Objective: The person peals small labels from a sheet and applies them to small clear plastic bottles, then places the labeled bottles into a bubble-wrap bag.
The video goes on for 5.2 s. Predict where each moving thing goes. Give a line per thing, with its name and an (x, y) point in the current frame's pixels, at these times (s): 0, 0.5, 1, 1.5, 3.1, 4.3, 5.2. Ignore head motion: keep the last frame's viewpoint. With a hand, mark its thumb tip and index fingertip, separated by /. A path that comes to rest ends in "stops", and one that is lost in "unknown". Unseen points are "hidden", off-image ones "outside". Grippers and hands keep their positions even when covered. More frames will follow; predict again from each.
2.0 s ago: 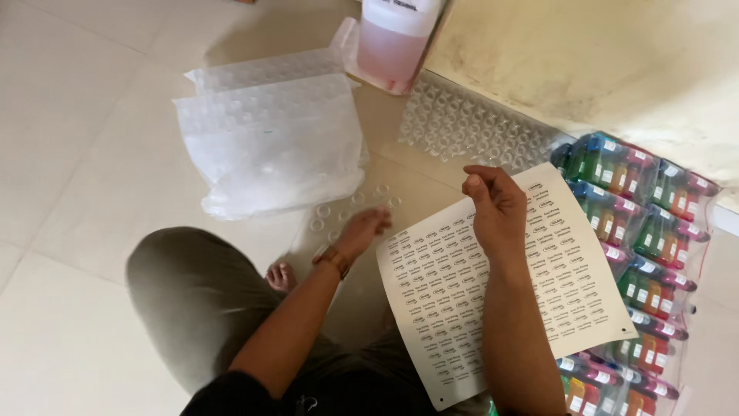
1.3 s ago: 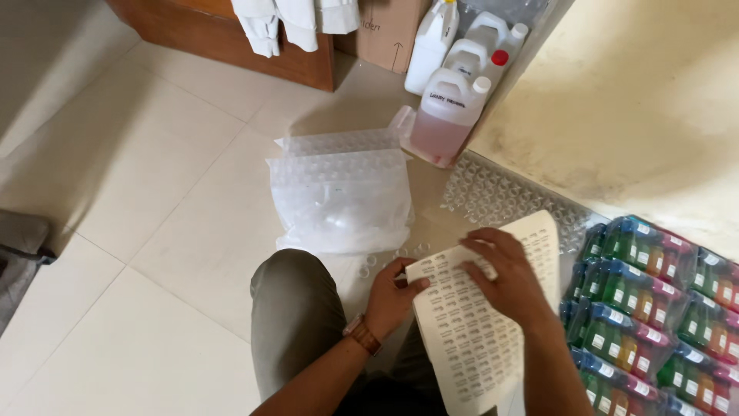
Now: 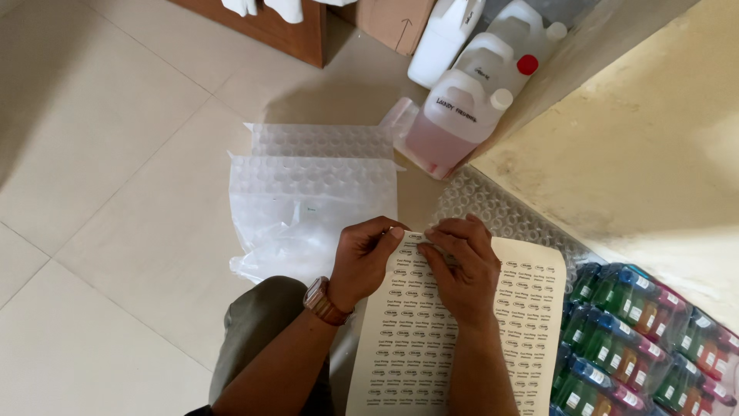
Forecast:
printed label sheet: (456, 341) (461, 350) (468, 349) (473, 352) (502, 372) stops
small white label: (434, 243) (437, 250) (454, 255) (478, 260) (537, 302) (525, 296) (499, 295)
small clear plastic bottle: hidden hidden hidden hidden hidden (338, 304) (467, 311)
left hand: (400, 231)/(412, 244) (403, 239)/(414, 250) (397, 240)/(411, 249) (407, 248)/(418, 258) (314, 226)/(299, 239) (354, 314)/(339, 305) (451, 343)/(458, 299)
right hand: (422, 249)/(428, 240) (431, 253)/(434, 252) (460, 260)/(454, 265) (472, 268)/(509, 245) (525, 323)/(579, 300) (524, 315)/(568, 290) (460, 332)/(479, 310)

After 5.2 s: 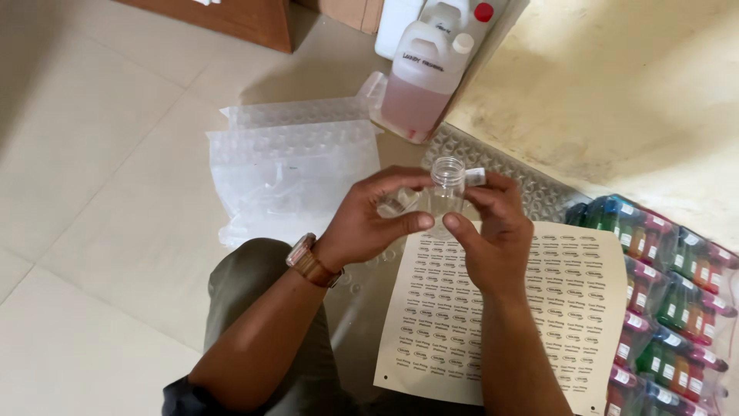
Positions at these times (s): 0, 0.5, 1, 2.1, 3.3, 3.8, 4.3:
small white label: (475, 177) (451, 186) (431, 193) (420, 197) stops
small clear plastic bottle: (446, 196) (410, 172) (410, 175) (414, 184) stops
left hand: (433, 225)/(435, 183) (406, 189)/(409, 172) (405, 189)/(407, 172) (413, 201)/(411, 187) stops
right hand: (443, 222)/(458, 200) (455, 193)/(467, 183) (433, 199)/(438, 178) (422, 205)/(460, 158) (428, 201)/(442, 177) (424, 201)/(456, 164) (422, 201)/(459, 165)

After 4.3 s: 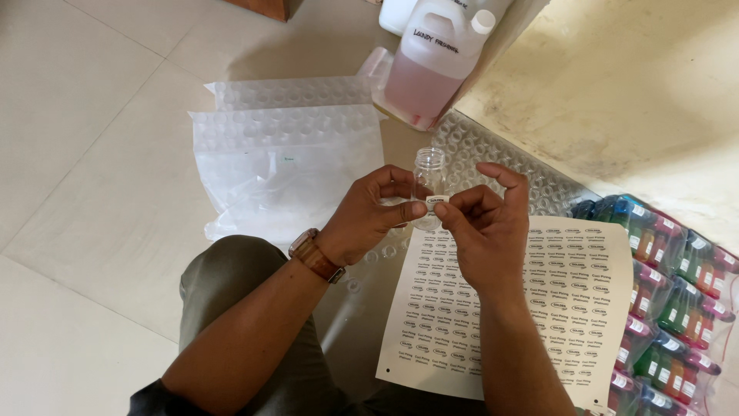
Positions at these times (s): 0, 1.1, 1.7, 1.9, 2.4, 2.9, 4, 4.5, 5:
printed label sheet: (508, 312) (508, 312) outside outside (554, 412) (568, 366) (517, 395) (516, 390) (509, 378)
small clear plastic bottle: (428, 190) (465, 233) (553, 340) (607, 355) (421, 177) (419, 220) (416, 243) stops
small white label: hidden hidden hidden (468, 310) (468, 310) (468, 310) (468, 310) (468, 291) (460, 283)
small clear plastic bottle: hidden hidden hidden hidden hidden (400, 311) hidden (417, 294) (411, 282)
left hand: (430, 210)/(423, 190) (449, 254)/(452, 220) (463, 336)/(454, 322) (453, 381)/(461, 355) (448, 381)/(447, 368) (414, 332)/(413, 324) (458, 338)/(460, 321) (448, 311)/(449, 308) (440, 291)/(443, 298)
right hand: (439, 213)/(484, 174) (471, 245)/(486, 215) (560, 374)/(593, 345) (620, 386)/(668, 368) (420, 197)/(421, 175) (424, 231)/(417, 217) (615, 171)/(620, 176) (464, 302)/(464, 286) (461, 295)/(457, 291)

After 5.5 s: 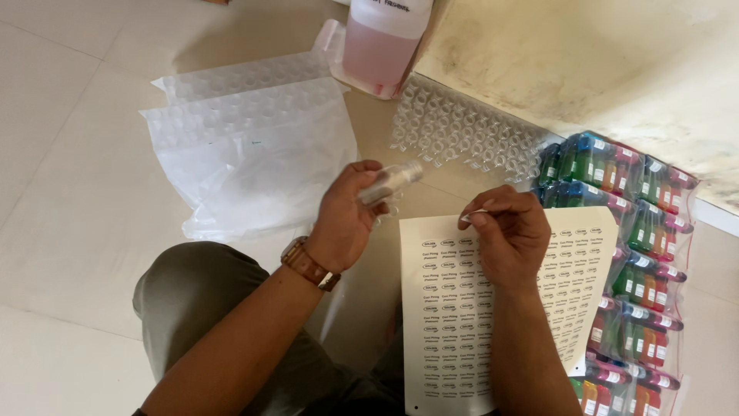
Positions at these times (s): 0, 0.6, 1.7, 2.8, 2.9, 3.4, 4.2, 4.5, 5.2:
printed label sheet: (499, 310) (499, 310) (499, 310) (499, 310) (499, 310) (499, 310) (456, 284) (373, 325) outside
small white label: (471, 215) (453, 217) (437, 210) (432, 207) (429, 205) hidden hidden hidden hidden
small clear plastic bottle: (390, 183) (432, 197) (428, 188) (429, 189) (427, 187) (414, 228) (372, 203) (188, 177) (344, 116)
left hand: (375, 182)/(377, 174) (422, 219)/(428, 182) (416, 200)/(430, 173) (432, 213)/(436, 181) (433, 214)/(436, 181) (421, 236)/(418, 221) (366, 226)/(380, 194) (176, 280)/(220, 186) (348, 163)/(313, 115)
right hand: (481, 219)/(490, 217) (461, 223)/(466, 212) (443, 217)/(483, 167) (433, 219)/(450, 189) (437, 214)/(448, 190) (533, 199)/(521, 190) (550, 303)/(554, 265) (518, 343)/(534, 291) outside/(372, 352)

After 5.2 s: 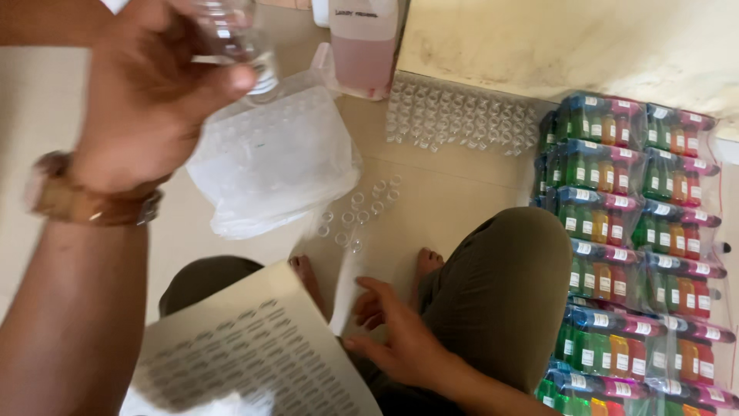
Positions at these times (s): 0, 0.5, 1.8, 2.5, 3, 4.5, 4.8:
small clear plastic bottle: (242, 49) (395, 56) (452, 153) (453, 155) (454, 146) stops
small clear plastic bottle: hidden hidden (412, 184) (482, 151) (468, 148) stops
small clear plastic bottle: hidden hidden hidden hidden hidden (420, 172) (485, 154)
small clear plastic bottle: hidden hidden hidden hidden hidden (453, 172) (507, 177)
left hand: (255, 81)/(223, 50) (398, 76)/(399, 43) (451, 160)/(457, 148) (449, 162)/(451, 148) (453, 154)/(458, 142) (414, 180)/(420, 168) (484, 156)/(486, 150)
right hand: (351, 345)/(360, 290) (502, 168)/(501, 156) (411, 198)/(407, 186) (479, 164)/(484, 151) (467, 161)/(468, 147) (452, 183)/(461, 170) (503, 185)/(516, 176)

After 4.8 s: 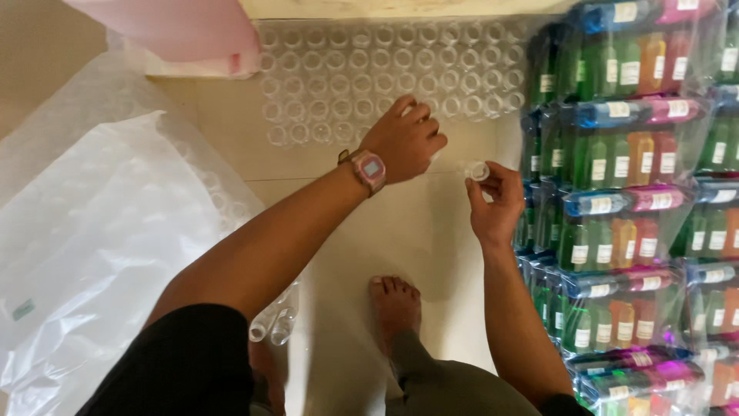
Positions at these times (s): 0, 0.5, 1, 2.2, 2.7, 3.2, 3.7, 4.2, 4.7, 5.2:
small clear plastic bottle: (436, 153) (431, 136) stops
small clear plastic bottle: (477, 172) (474, 143) (452, 137) (451, 129) stops
small clear plastic bottle: hidden hidden hidden (280, 261) (334, 221) (473, 143) (479, 130) (476, 135) stops
small clear plastic bottle: hidden hidden hidden (299, 270) (363, 241) (509, 164) (501, 136) (492, 129) stops
left hand: (435, 158)/(437, 150) (422, 130)/(427, 136) (420, 127)/(427, 132) (261, 290)/(283, 258) (321, 240)/(330, 222) (471, 158)/(479, 138) (474, 133)/(473, 131) (468, 141)/(476, 132) (294, 280)/(296, 259) (294, 298)/(301, 286)
right hand: (472, 185)/(491, 170) (467, 159)/(481, 141) (449, 154)/(458, 134) (315, 286)/(296, 276) (366, 257)/(366, 235) (501, 177)/(521, 162) (496, 151)/(510, 131) (485, 159)/(514, 134) (337, 285)/(332, 272) (307, 349)/(283, 352)

